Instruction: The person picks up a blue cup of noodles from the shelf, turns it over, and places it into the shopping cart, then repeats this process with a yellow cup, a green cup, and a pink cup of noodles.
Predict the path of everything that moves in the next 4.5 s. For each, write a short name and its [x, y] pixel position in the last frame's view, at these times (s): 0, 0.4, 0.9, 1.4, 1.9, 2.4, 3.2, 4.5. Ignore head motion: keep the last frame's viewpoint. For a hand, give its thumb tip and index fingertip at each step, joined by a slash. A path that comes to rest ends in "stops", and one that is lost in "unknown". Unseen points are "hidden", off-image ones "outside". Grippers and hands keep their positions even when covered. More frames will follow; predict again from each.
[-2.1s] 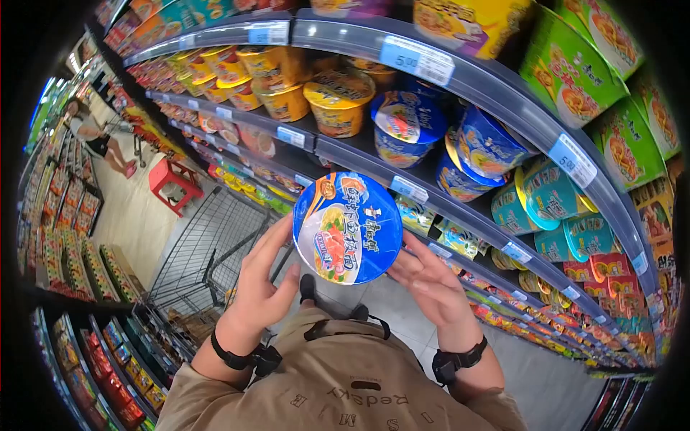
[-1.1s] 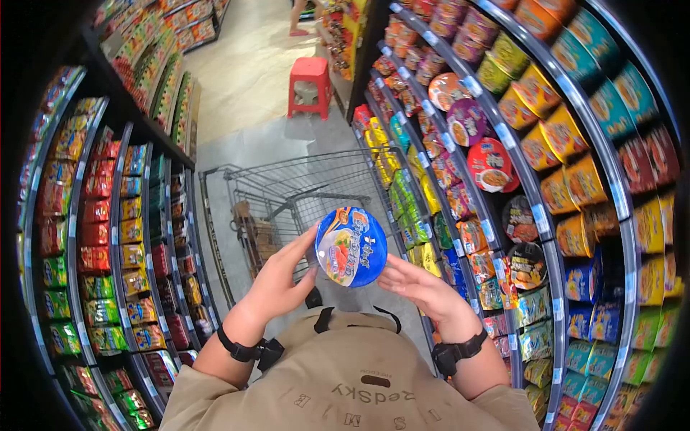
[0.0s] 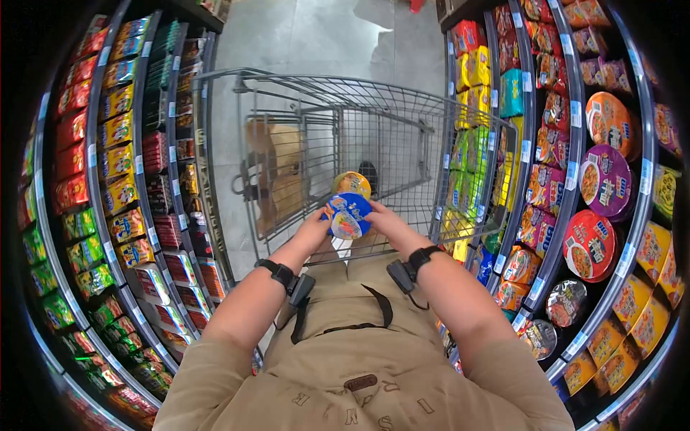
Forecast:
blue noodle cup: [348, 215] [347, 203] stops
left hand: [333, 222]/[331, 203] [334, 207]/[330, 197] [331, 201]/[327, 191] [303, 205]/[304, 186] [264, 248]/[271, 229] [327, 274]/[341, 257] [448, 377]/[464, 366] outside
right hand: [363, 216]/[359, 202] [361, 206]/[359, 190] [361, 200]/[359, 186] [394, 198]/[392, 187] [443, 304]/[440, 281] [442, 370]/[442, 348] [449, 410]/[454, 395] outside

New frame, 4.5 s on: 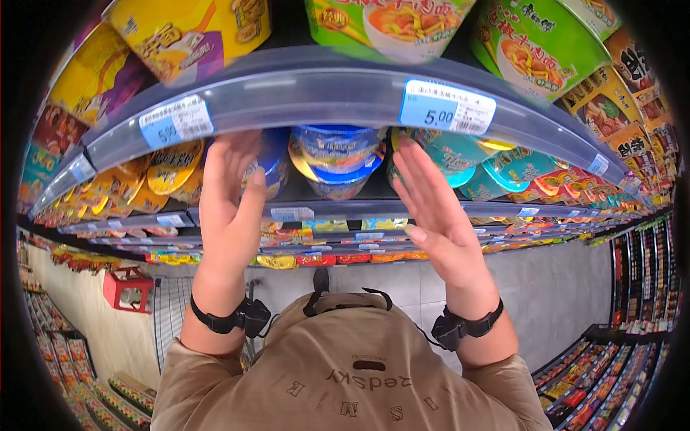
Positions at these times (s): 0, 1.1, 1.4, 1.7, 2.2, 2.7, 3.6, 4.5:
blue noodle cup: [337, 140] [336, 167] [338, 253] [310, 311] [221, 374] [182, 425] [212, 406] [229, 382]
left hand: [261, 173]/[243, 122] [277, 230]/[246, 149] [298, 331]/[257, 273] [290, 372]/[247, 340] [224, 418]/[189, 398] outside [207, 426]/[208, 419] [218, 394]/[224, 396]
right hand: [409, 236]/[412, 146] [411, 285]/[418, 172] [431, 345]/[426, 248] [405, 355]/[376, 287] [272, 387]/[243, 361] [184, 429]/[179, 414] [194, 401]/[201, 398] [205, 380]/[213, 375]

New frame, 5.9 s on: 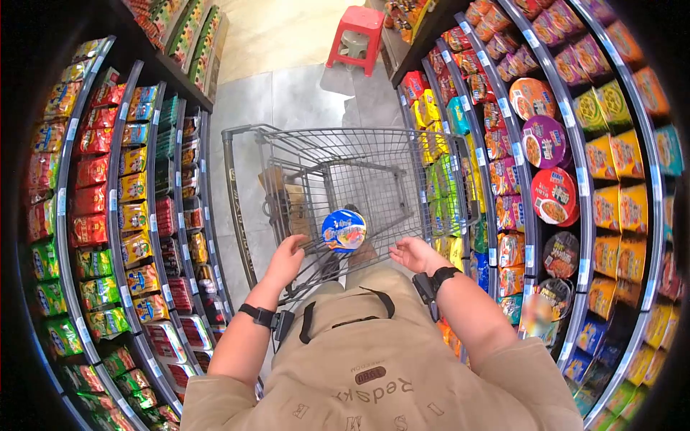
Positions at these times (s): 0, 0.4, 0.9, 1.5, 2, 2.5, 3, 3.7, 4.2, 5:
blue noodle cup with yellow-edged lid: [589, 337] [589, 337] [589, 337] [589, 337] [589, 337] [589, 337] [571, 356] [576, 365] [544, 379] [480, 360]
left hand: [301, 251]/[303, 238] [293, 253]/[299, 244] [315, 261]/[322, 255] [484, 322]/[488, 315] [536, 366]/[541, 361] [569, 375]/[579, 368] [576, 365]/[590, 354] [574, 376]/[591, 363] [541, 387]/[557, 373] [460, 381]/[479, 358]
right hand: [397, 241]/[395, 241] [398, 255]/[395, 254] [468, 304]/[461, 295] [511, 400]/[512, 390] [529, 425]/[535, 412] [549, 416]/[562, 403] [562, 392]/[575, 382] [559, 405]/[576, 390] [531, 420]/[547, 400] [494, 402]/[503, 370]

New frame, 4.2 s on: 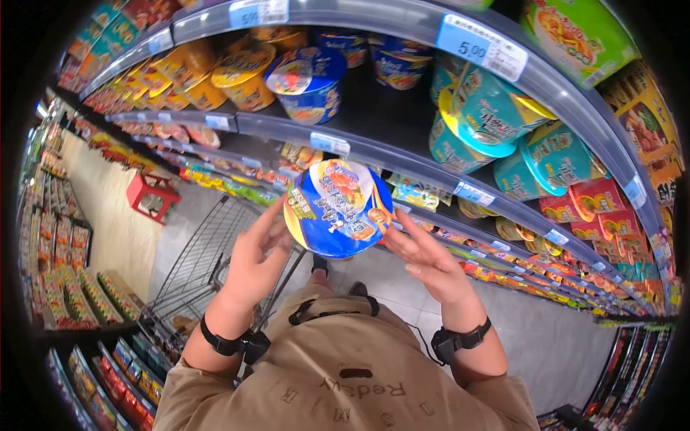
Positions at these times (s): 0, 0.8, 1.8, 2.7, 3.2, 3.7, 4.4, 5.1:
blue noodle cup with yellow-edged lid: [339, 208] [179, 315] [151, 314] [220, 266] [243, 272] [230, 268] [230, 278] [230, 278]
left hand: [282, 244]/[285, 198] [176, 337]/[167, 313] [158, 334]/[153, 317] [219, 273]/[223, 276] [234, 273]/[236, 281] [224, 270]/[227, 274] [164, 335]/[164, 327] [130, 390]/[123, 383]
right hand: [407, 272]/[396, 211] [215, 331]/[206, 295] [160, 312]/[164, 295] [225, 260]/[230, 260] [253, 270]/[260, 271] [239, 263]/[247, 260] [214, 254]/[218, 253] [295, 310]/[298, 305]

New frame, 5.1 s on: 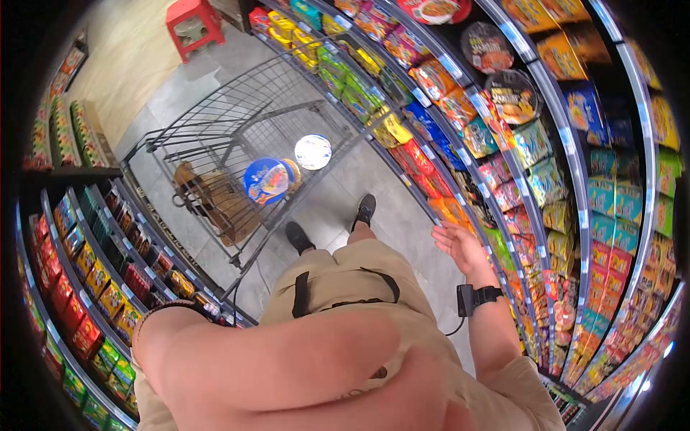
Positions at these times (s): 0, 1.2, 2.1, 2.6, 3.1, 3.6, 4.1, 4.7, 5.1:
blue noodle cup: [585, 111] [585, 111] [585, 111] [585, 115] [604, 140] [584, 175] [558, 165] [429, 146] [292, 146]
left hand: [360, 420]/[375, 411] [589, 179]/[607, 173] [573, 94]/[588, 89] [568, 101]/[574, 87] [585, 134]/[599, 116] [565, 184]/[577, 155] [530, 196]/[543, 149] [356, 244]/[360, 158] [243, 245]/[229, 170]
right hand: [450, 228]/[440, 223] [570, 219]/[565, 204] [607, 167]/[606, 146] [598, 160]/[604, 137] [610, 195]/[613, 165] [591, 228]/[589, 192] [578, 221]/[563, 176] [509, 207]/[468, 141] [400, 190]/[354, 130]

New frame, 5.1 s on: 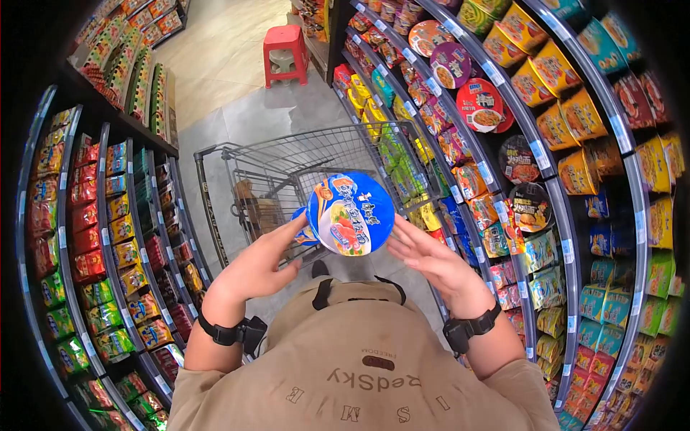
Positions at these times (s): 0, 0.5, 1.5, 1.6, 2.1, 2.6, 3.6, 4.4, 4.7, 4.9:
blue noodle cup: [350, 213] [336, 202] [357, 191] [358, 197] [356, 212] [352, 210] [352, 210] hidden hidden hidden
left hand: [293, 264]/[304, 212] [294, 249]/[300, 197] [337, 194]/[341, 199] [340, 201]/[339, 206] [340, 213]/[331, 213] [315, 190]/[313, 193] [282, 213]/[273, 232] [472, 202]/[456, 213] [529, 215]/[514, 228] [535, 217]/[520, 232]
right hand: [407, 262]/[392, 215] [383, 229]/[371, 203] [374, 191]/[368, 192] [373, 195]/[367, 198] [369, 208]/[366, 214] [376, 202]/[374, 206] [472, 249]/[471, 266] [555, 291]/[547, 310] [580, 296]/[568, 312] [584, 297]/[570, 311]

